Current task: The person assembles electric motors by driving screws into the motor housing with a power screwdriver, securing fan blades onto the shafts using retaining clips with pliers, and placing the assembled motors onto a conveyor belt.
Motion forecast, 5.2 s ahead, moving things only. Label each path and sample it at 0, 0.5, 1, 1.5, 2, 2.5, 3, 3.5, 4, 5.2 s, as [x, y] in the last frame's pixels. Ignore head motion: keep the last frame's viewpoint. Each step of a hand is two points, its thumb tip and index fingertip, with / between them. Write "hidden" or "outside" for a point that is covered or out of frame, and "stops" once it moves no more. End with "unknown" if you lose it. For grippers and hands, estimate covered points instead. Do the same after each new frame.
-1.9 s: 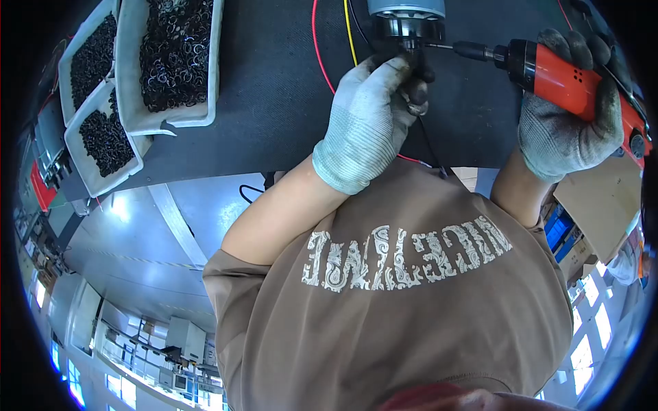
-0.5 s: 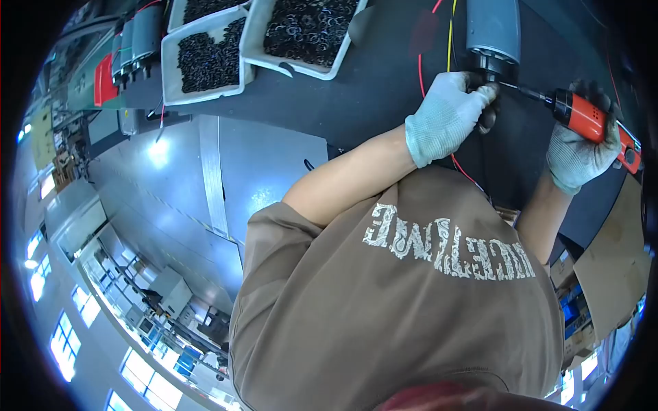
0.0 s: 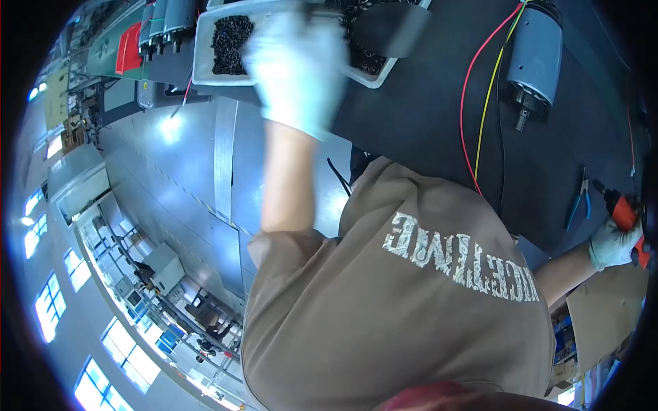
orange power screwdriver: [624, 216] [608, 205] [627, 245] [622, 246] [608, 235] [611, 185] [603, 166] [606, 158] [636, 199] [623, 196]
blue-handled pliers: [583, 192] [583, 192] [583, 192] [583, 192] [583, 192] [583, 192] [583, 192] [583, 192] [583, 192] [608, 188]
gray motor with fan and wires: [536, 57] [536, 57] [536, 57] [536, 57] [536, 57] [530, 87] [527, 97] [539, 71] [543, 61] [543, 61]
left hand: [354, 24]/[337, 24] [263, 18]/[250, 20] [538, 125]/[554, 127] [547, 146]/[560, 149] [539, 144]/[535, 155] [526, 122]/[529, 126] [529, 124]/[527, 138] [528, 124]/[526, 132] [392, 3]/outside outside
right hand: [631, 202]/[644, 205] [613, 201]/[628, 197] unknown

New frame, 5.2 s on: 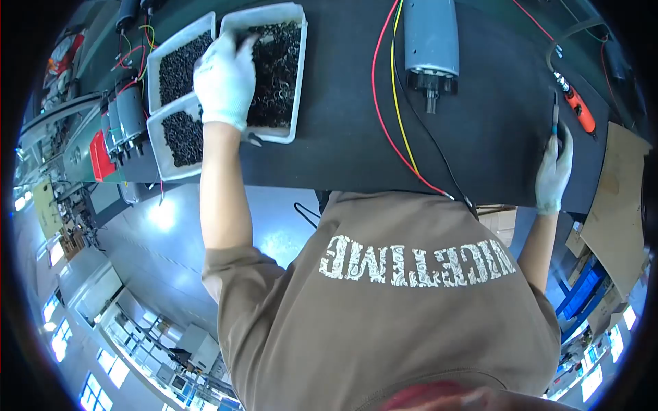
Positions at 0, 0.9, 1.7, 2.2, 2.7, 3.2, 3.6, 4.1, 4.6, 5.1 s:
blue-handled pliers: [555, 118] [493, 83] [488, 5] [579, 133] [597, 109] [519, 78] stops
gray motor with fan and wires: [431, 39] [431, 39] [428, 35] [473, 96] [460, 117] [434, 132] [481, 88] outside stops
gray motor with fan and wires: hidden hidden hidden hidden hidden hidden hidden outside outside [428, 25]
small black retaining clip: hidden [432, 57] [482, 82] [506, 98] [527, 139] [496, 135] hidden hidden hidden hidden
left hand: [249, 40]/[242, 40] [410, 48]/[430, 50] outside [511, 173]/[537, 35] [499, 201]/[545, 116] [471, 154]/[491, 128] [527, 153]/[557, 53] [281, 203]/[267, 168] [184, 62]/[174, 50] [180, 70]/[172, 55]
right hand: [552, 136]/[559, 122] [511, 97]/[509, 45] [491, 7]/[484, 4] [589, 157]/[575, 96] [598, 134]/[593, 76] [511, 125]/[535, 84] [444, 139]/[463, 61] outside outside [573, 123]/[584, 97]

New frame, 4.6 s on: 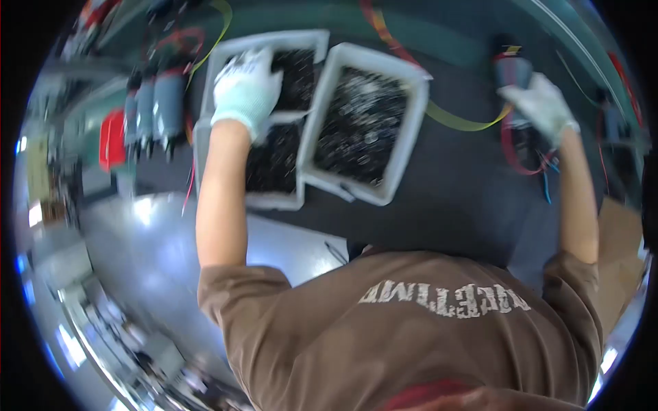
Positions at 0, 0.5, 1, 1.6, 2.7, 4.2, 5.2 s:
orange power screwdriver: [581, 190] [577, 185] [599, 234] [611, 254] [580, 206] [586, 208] [594, 250]
gray motor with fan and wires: [514, 82] [503, 123] [503, 123] [503, 123] [495, 151] [511, 133] [511, 133]
left hand: [270, 72]/[260, 52] [250, 76]/[244, 55] [256, 72]/[242, 54] [537, 236]/[545, 215] [493, 184]/[498, 183] [408, 177]/[405, 170] [512, 234]/[510, 218]
right hand: [507, 88]/[530, 89] [576, 203]/[588, 184] [604, 236]/[616, 226] [619, 278]/[627, 253] [599, 217]/[609, 200] [592, 207]/[598, 198] [609, 264]/[619, 243]

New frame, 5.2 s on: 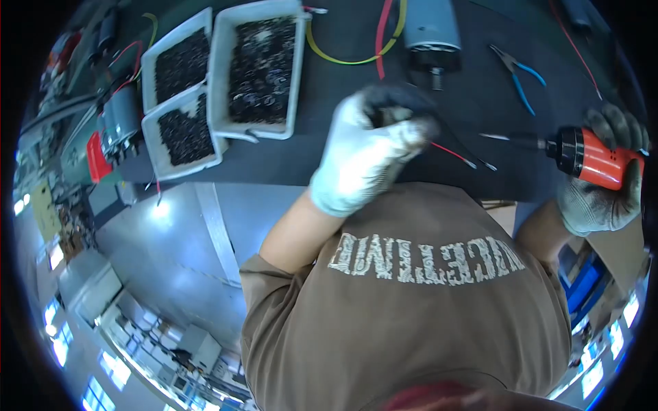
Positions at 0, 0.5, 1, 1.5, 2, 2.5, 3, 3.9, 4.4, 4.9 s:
orange power screwdriver: [601, 161] [601, 169] [563, 135] [521, 71] [526, 69] [530, 74] [596, 93] [581, 88] stops
blue-handled pliers: [513, 70] [513, 70] [513, 70] [513, 70] [513, 70] [513, 70] [513, 70] [530, 101] [492, 87] [515, 47]
gray motor with fan and wires: [431, 26] [431, 26] [431, 26] [438, 42] [441, 48] [436, 31] [444, 34] stops
small black retaining clip: hidden hidden hidden hidden hidden hidden hidden [444, 62] [458, 36] [472, 11]
left hand: [412, 124]/[412, 105] [458, 119]/[459, 125] [437, 96]/[445, 119] [449, 86]/[455, 95] [453, 86]/[455, 101] [445, 101]/[436, 96] [260, 49]/[250, 40] [416, 54]/[436, 59] [423, 58]/[431, 66] outside/[462, 10]

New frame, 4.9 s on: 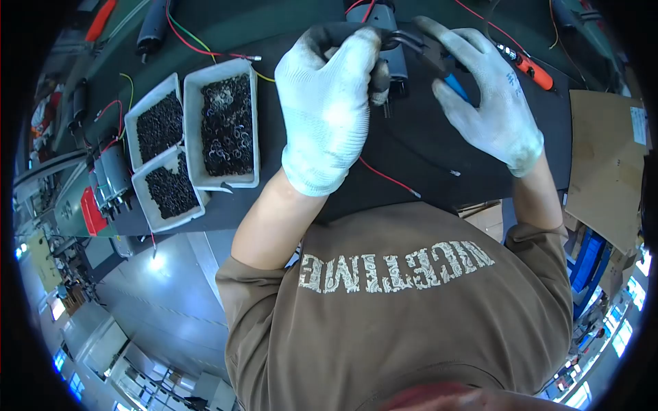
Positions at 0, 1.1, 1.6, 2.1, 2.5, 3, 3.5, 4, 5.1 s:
blue-handled pliers: [437, 60] [520, 100] [532, 96] [515, 115] [517, 106] [524, 115] [537, 125] [530, 78] hidden
gray motor with fan and wires: [385, 51] [429, 101] [422, 97] [414, 124] [412, 123] [418, 95] [415, 95] [388, 121] outside
small black retaining clip: [389, 39] [446, 93] [448, 101] [449, 111] [447, 112] [452, 89] [442, 103] [432, 116] hidden
left hand: [366, 32]/[378, 43] [450, 165]/[460, 36] [453, 181]/[451, 84] [446, 189]/[449, 74] [438, 183]/[446, 71] [427, 157]/[382, 45] [446, 149]/[428, 65] [435, 180]/[426, 98] [223, 249]/[219, 236]
right hand: [447, 79]/[426, 22] [535, 124]/[498, 52] [547, 142]/[520, 73] [507, 111]/[490, 58] [526, 114]/[494, 53] [545, 145]/[508, 68] [537, 172]/[522, 101] [508, 81]/[503, 26] outside

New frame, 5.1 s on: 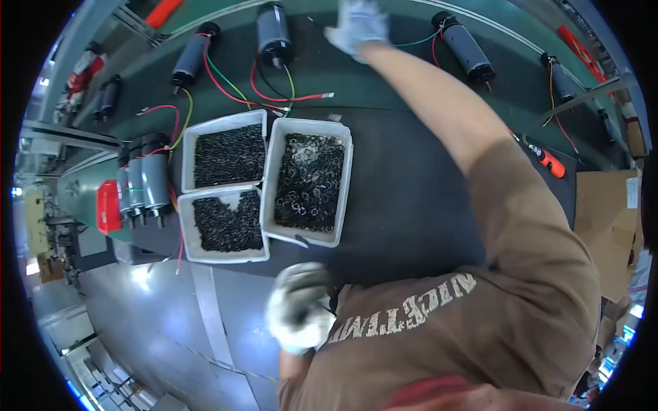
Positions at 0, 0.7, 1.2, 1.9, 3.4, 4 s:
orange power screwdriver: [550, 162] [550, 162] [544, 158] [555, 220] [520, 202] [521, 186]
gray motor with fan and wires: [465, 48] [441, 147] [451, 158] [451, 158] [451, 182] [447, 178]
left hand: [330, 301]/[325, 289] [236, 154]/[227, 136] [253, 152]/[245, 141] [463, 220]/[470, 214] [445, 204]/[452, 205] [450, 203]/[450, 207]
right hand: [340, 28]/[356, 7] [436, 150]/[465, 137] [548, 172]/[553, 149] [579, 226]/[579, 200] [534, 198]/[550, 174] [523, 180]/[531, 162]

